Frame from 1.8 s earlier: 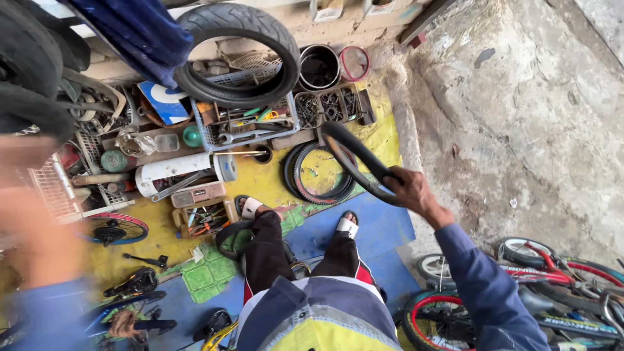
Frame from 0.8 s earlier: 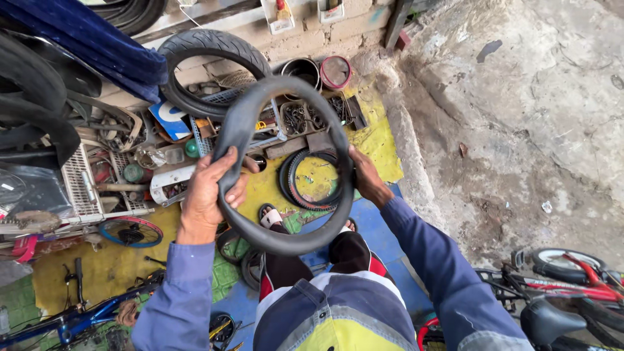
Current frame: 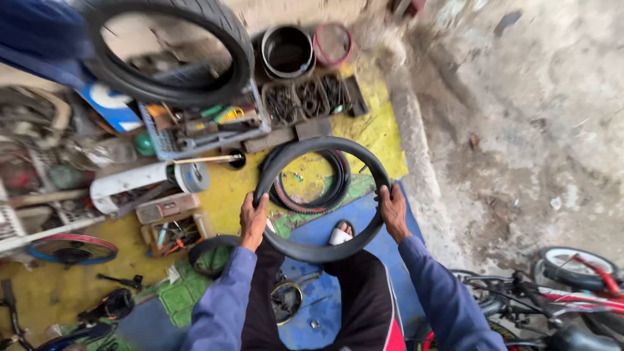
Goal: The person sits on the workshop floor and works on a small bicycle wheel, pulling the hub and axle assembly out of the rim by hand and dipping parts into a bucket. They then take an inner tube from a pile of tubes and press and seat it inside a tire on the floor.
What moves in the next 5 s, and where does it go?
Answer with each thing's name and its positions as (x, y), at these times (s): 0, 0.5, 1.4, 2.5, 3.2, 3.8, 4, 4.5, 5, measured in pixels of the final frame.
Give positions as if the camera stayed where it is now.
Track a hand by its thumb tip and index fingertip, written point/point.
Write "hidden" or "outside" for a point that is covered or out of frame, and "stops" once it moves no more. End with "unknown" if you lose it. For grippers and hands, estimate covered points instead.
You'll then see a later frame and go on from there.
black rubber inner tube: (323, 199) (310, 183) (309, 185) (311, 176) (315, 182) (324, 171) (323, 162) (315, 139) (284, 138)
left hand: (266, 193)/(261, 193) (272, 174)/(263, 173) (272, 183)/(266, 184) (277, 170)/(270, 162) (280, 177)/(271, 170) (286, 162)/(281, 160) (278, 154)/(280, 157) (269, 132)/(271, 132) (244, 120)/(243, 119)
right hand: (380, 179)/(380, 184) (344, 168)/(346, 169) (344, 179)/(350, 181) (346, 161)/(348, 159) (346, 168)/(352, 164) (364, 157)/(364, 163) (364, 142)/(364, 149) (359, 112)/(359, 119) (318, 92)/(314, 92)

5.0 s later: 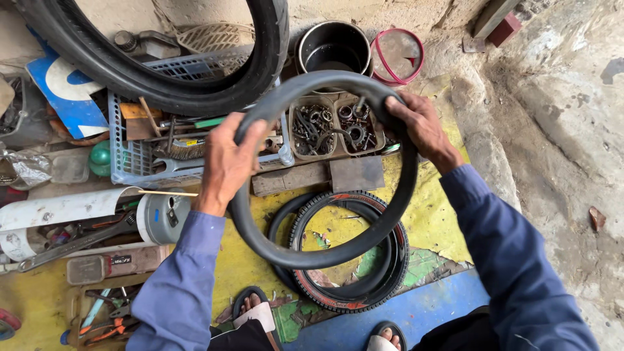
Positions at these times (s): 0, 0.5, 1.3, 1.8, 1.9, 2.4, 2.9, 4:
black rubber inner tube: (324, 170) (247, 162) (276, 136) (290, 133) (290, 135) (357, 233) (344, 265) (350, 253)
left hand: (262, 124)/(262, 127) (136, 99)/(146, 110) (172, 101)/(183, 120) (185, 105)/(194, 127) (186, 105)/(195, 126) (301, 199)/(300, 204) (295, 235)/(290, 240) (304, 226)/(295, 237)
right hand: (388, 101)/(379, 106) (353, 119)/(341, 123) (382, 91)/(373, 96) (395, 87)/(386, 95) (395, 86)/(386, 93) (425, 194)/(421, 203) (398, 235)/(395, 242) (407, 228)/(400, 235)

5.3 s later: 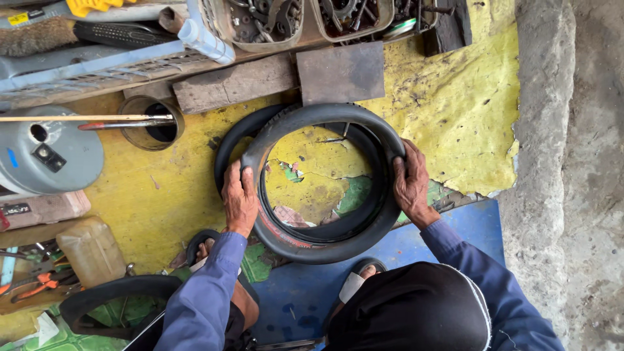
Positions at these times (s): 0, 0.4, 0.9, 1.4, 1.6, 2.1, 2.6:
black rubber inner tube: (324, 183) (325, 184) (327, 186) (326, 185) (327, 187) (321, 199) (313, 198)
left hand: (247, 169)/(240, 158) (242, 176)/(240, 173) (247, 169)/(243, 169) (270, 158)/(248, 144) (281, 149)/(266, 135) (295, 154)/(288, 124) (292, 137)/(289, 133)
right hand: (398, 158)/(402, 141) (403, 169)/(404, 160) (402, 156)/(404, 145) (393, 152)/(408, 136) (379, 144)/(392, 121) (371, 133)/(368, 128) (336, 119)/(330, 114)

